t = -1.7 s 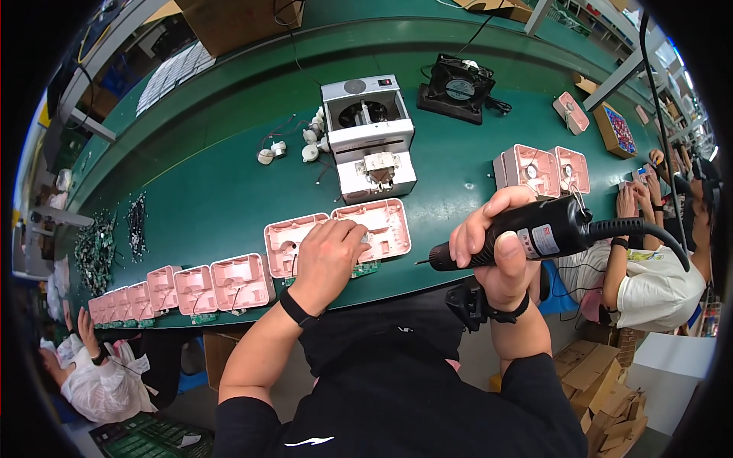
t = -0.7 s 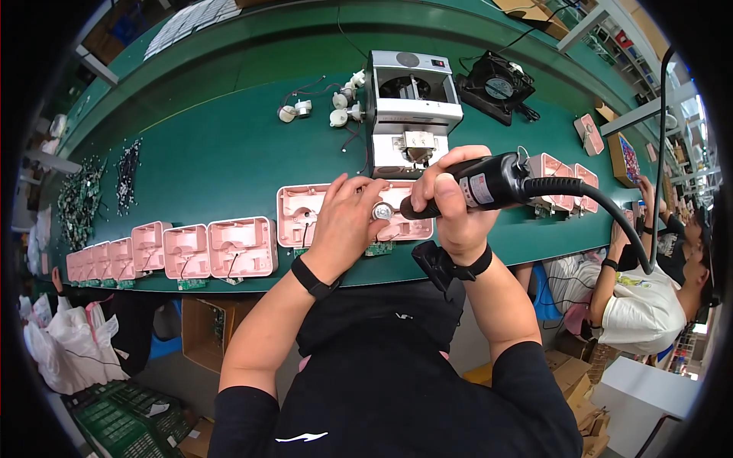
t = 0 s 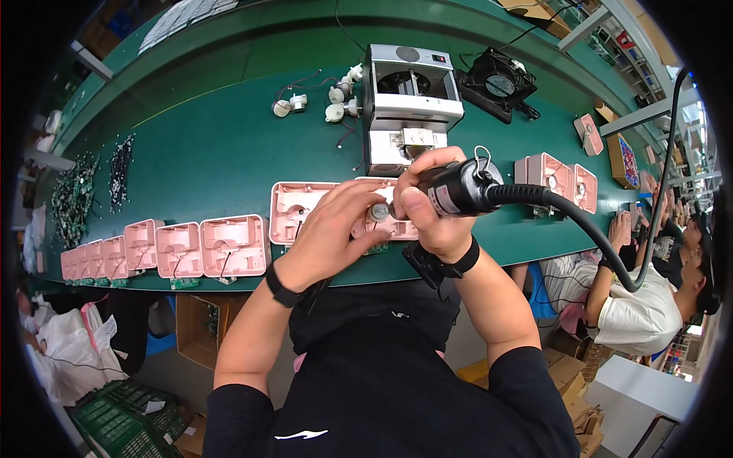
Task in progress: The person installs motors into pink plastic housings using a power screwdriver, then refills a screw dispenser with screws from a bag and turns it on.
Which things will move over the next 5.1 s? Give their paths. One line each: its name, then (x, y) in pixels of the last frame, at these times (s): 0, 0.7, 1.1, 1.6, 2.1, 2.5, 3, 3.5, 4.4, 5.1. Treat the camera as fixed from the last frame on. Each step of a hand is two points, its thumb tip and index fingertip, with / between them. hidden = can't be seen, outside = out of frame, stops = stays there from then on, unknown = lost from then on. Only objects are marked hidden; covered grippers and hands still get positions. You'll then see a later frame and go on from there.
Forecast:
black power screwdriver: (449, 191) (447, 179) (440, 175) (496, 99) (426, 173) (413, 179) (446, 186) (443, 199) (469, 201) (534, 113)
pink plastic housing: (387, 210) (387, 210) (387, 210) (387, 210) (387, 210) (387, 210) (387, 210) (392, 207) (430, 211) (440, 214)
pink plastic housing: (302, 213) (302, 213) (302, 213) (302, 213) (302, 213) (302, 213) (302, 213) (318, 212) (361, 217) (365, 220)
small white and silver motor: (379, 211) (377, 211) (374, 210) (435, 219) stops
left hand: (379, 230)/(379, 195) (373, 206)/(369, 181) (378, 217)/(373, 198) (380, 214)/(369, 176) (379, 212)/(366, 161) (377, 209)/(366, 160) (377, 214)/(365, 166) (285, 198)/(275, 180) (323, 200)/(317, 185) (322, 139)/(319, 119)
right hand: (399, 193)/(417, 163) (396, 188)/(412, 159) (406, 177)/(418, 151) (477, 75)/(476, 70) (379, 177)/(393, 144) (366, 187)/(381, 157) (415, 184)/(426, 151) (432, 212)/(449, 201) (467, 214)/(477, 202) (512, 82)/(511, 82)

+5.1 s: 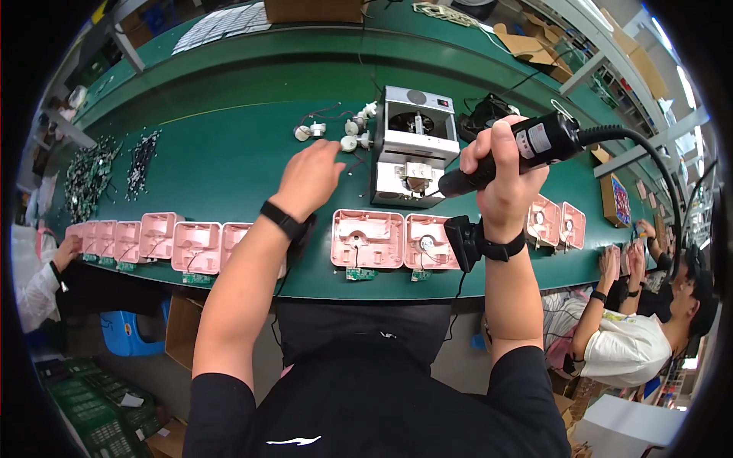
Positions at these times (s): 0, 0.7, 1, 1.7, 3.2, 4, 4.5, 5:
black power screwdriver: (513, 152) (517, 196) (548, 259) (523, 282) (420, 219) (495, 177) (498, 157) (437, 204)
pink plastic housing: (368, 239) (368, 239) (368, 239) (368, 239) (367, 239) (379, 242) (386, 243) (385, 243)
small white and silver motor: (349, 143) (343, 148) (322, 168) (334, 257) (358, 240) (367, 244) (375, 245) (374, 245)
left hand: (335, 165)/(334, 148) (336, 173)/(341, 156) (329, 175)/(324, 160) (350, 267)/(350, 249) (361, 252)/(358, 228) (368, 256)/(364, 223) (374, 257)/(368, 206) (377, 257)/(364, 200)
right hand: (496, 127)/(497, 127) (499, 175)/(501, 163) (549, 257)/(544, 220) (518, 294)/(515, 246) (385, 213)/(404, 191) (488, 152)/(488, 141) (482, 126)/(481, 126) (413, 190)/(419, 168)

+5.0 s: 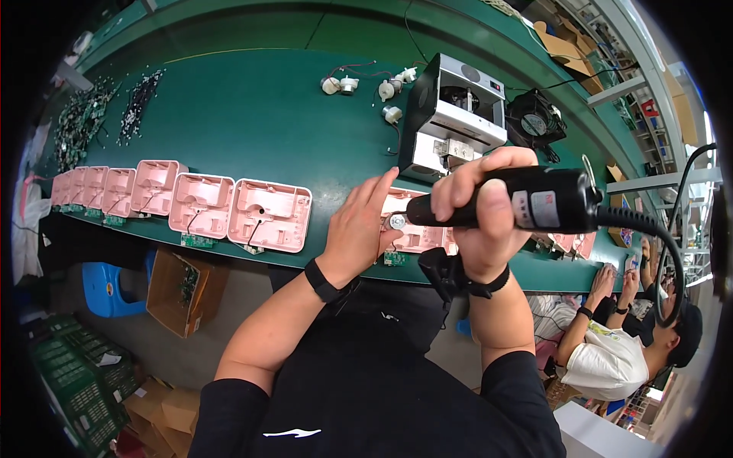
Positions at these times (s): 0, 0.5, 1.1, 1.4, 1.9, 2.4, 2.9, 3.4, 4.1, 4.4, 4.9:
black power screwdriver: (508, 203) (502, 220) (451, 205) (528, 228) (536, 298) (395, 258) (281, 223) (294, 214) (319, 207) (328, 211) (344, 217)
pink plastic housing: (465, 233) (465, 233) (465, 233) (465, 233) (465, 233) (465, 233) (465, 233) (465, 233) (465, 233) (465, 233) (525, 224)
pink plastic housing: (410, 221) (408, 223) (405, 225) (407, 222) (409, 221) (409, 221) (396, 222) (451, 228) (477, 231) (477, 231) (536, 223)
small white and silver motor: (397, 221) (397, 221) (396, 221) (396, 221) (392, 221) (392, 221) (392, 221) (449, 227) (469, 232) (469, 232) (523, 219)
right hand: (490, 182)/(492, 157) (474, 211)/(486, 177) (403, 198)/(424, 178) (509, 206)/(520, 185) (523, 288)/(530, 277) (397, 297)/(415, 246) (410, 248)/(406, 198) (467, 252)/(471, 202) (412, 304)/(432, 256) (385, 267)/(412, 234) (444, 247)/(472, 220)

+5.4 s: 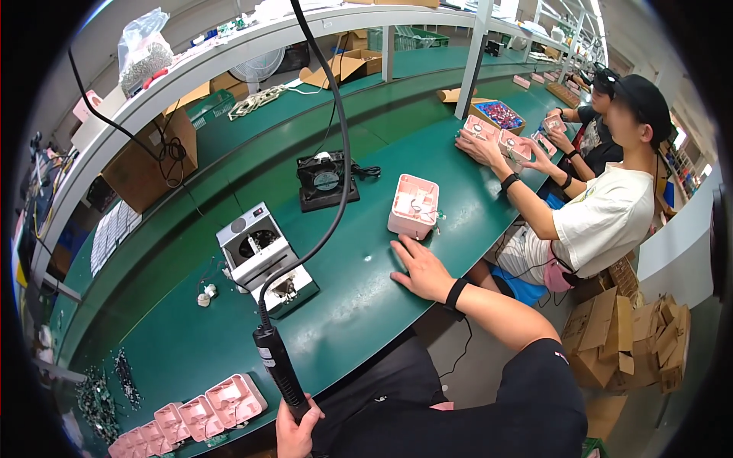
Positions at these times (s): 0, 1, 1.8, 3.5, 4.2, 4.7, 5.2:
black power screwdriver: (281, 372) (297, 387) (342, 312) (382, 260) (381, 281) (390, 253) (410, 271)
pink plastic housing: (412, 214) (444, 172) stops
pink plastic housing: (416, 202) (446, 163) stops
pink plastic housing: (236, 400) (236, 400) (245, 395) (301, 340) (323, 333) stops
pink plastic housing: (202, 418) (202, 418) (203, 415) (262, 368) (278, 366) stops
stack of pink plastic housings: (172, 424) (172, 424) (172, 424) (212, 399) stops
small white and silver motor: (244, 285) (244, 285) (244, 285) (244, 285) (244, 285) (244, 285) (223, 298)
left hand: (316, 409)/(307, 397) (324, 421)/(314, 411) (228, 411)/(219, 411) (231, 414)/(217, 374) (277, 400)/(254, 355) (238, 306)/(233, 290) (233, 304)/(232, 293)
right hand: (394, 275)/(395, 243) (383, 242)/(386, 214) (332, 322)/(336, 279) (362, 255)/(368, 248) (362, 274)/(366, 260) (371, 245)/(377, 242) (397, 261)/(404, 251)

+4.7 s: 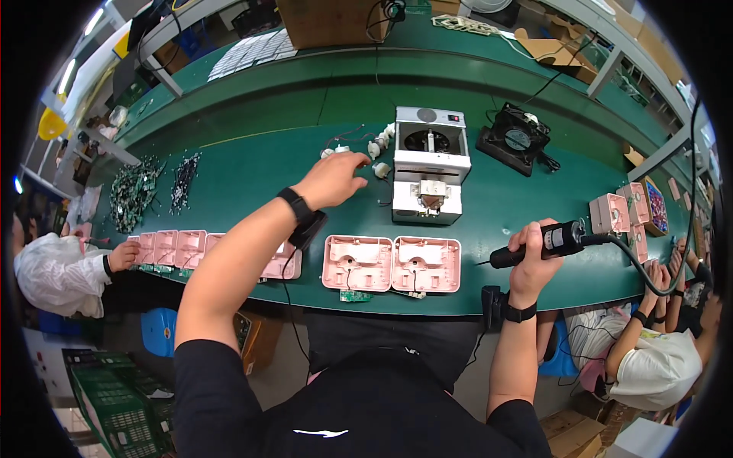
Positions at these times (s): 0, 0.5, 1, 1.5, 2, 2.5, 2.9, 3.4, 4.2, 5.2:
black power screwdriver: (541, 244) (542, 272) (528, 264) (521, 267) (520, 271) (524, 268) (526, 272) (529, 277) (487, 153) (473, 252)
small white and silver motor: (381, 171) (360, 168) (374, 243) (388, 263) (396, 276) (390, 272) (408, 271) (416, 268) stops
left hand: (360, 185)/(364, 167) (365, 180)/(367, 169) (362, 226)/(387, 217) (387, 275)/(400, 245) (388, 285)/(407, 260) (392, 288)/(404, 268) (404, 287)/(411, 267) (406, 278)/(418, 259) (413, 272)/(416, 254) (415, 275)/(416, 257)
right hand: (533, 225)/(537, 226) (540, 255)/(548, 251) (512, 247)/(527, 240) (489, 251)/(514, 241) (489, 254)/(514, 243) (494, 250)/(516, 241) unknown

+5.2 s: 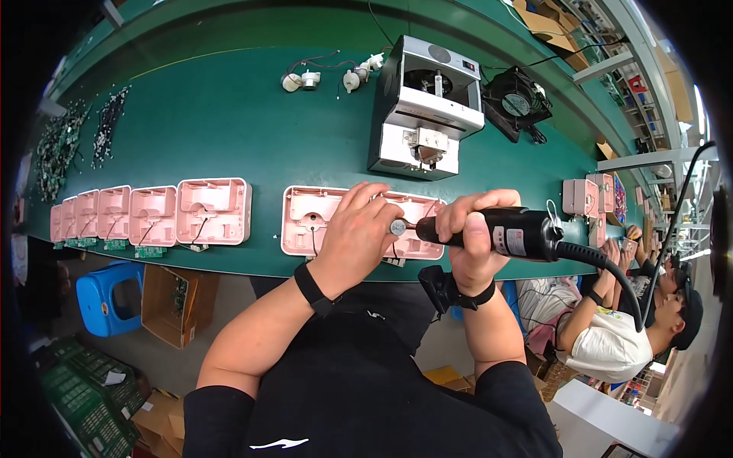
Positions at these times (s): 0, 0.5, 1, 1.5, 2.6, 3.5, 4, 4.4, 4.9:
black power screwdriver: (495, 232) (553, 177) (524, 223) (468, 235) (564, 303) (542, 128) (540, 132) (537, 119) (512, 99)
small white and silver motor: (292, 82) (292, 82) (292, 82) (292, 82) (288, 87) (257, 187) (261, 180) (277, 219) (292, 217)
left hand: (392, 237)/(398, 218) (391, 237)/(397, 217) (393, 236)/(398, 217) (391, 230)/(394, 217) (290, 101)/(286, 86) (262, 168)/(281, 165) (274, 175)/(289, 173) (282, 194)/(298, 202) (296, 228)/(308, 216)
right hand: (467, 218)/(480, 200) (544, 144)/(545, 133) (511, 199)/(516, 182) (424, 220)/(445, 197) (561, 301)/(564, 268) (517, 93)/(518, 96) (522, 96)/(518, 106) (515, 88)/(508, 99) (482, 75)/(481, 85)

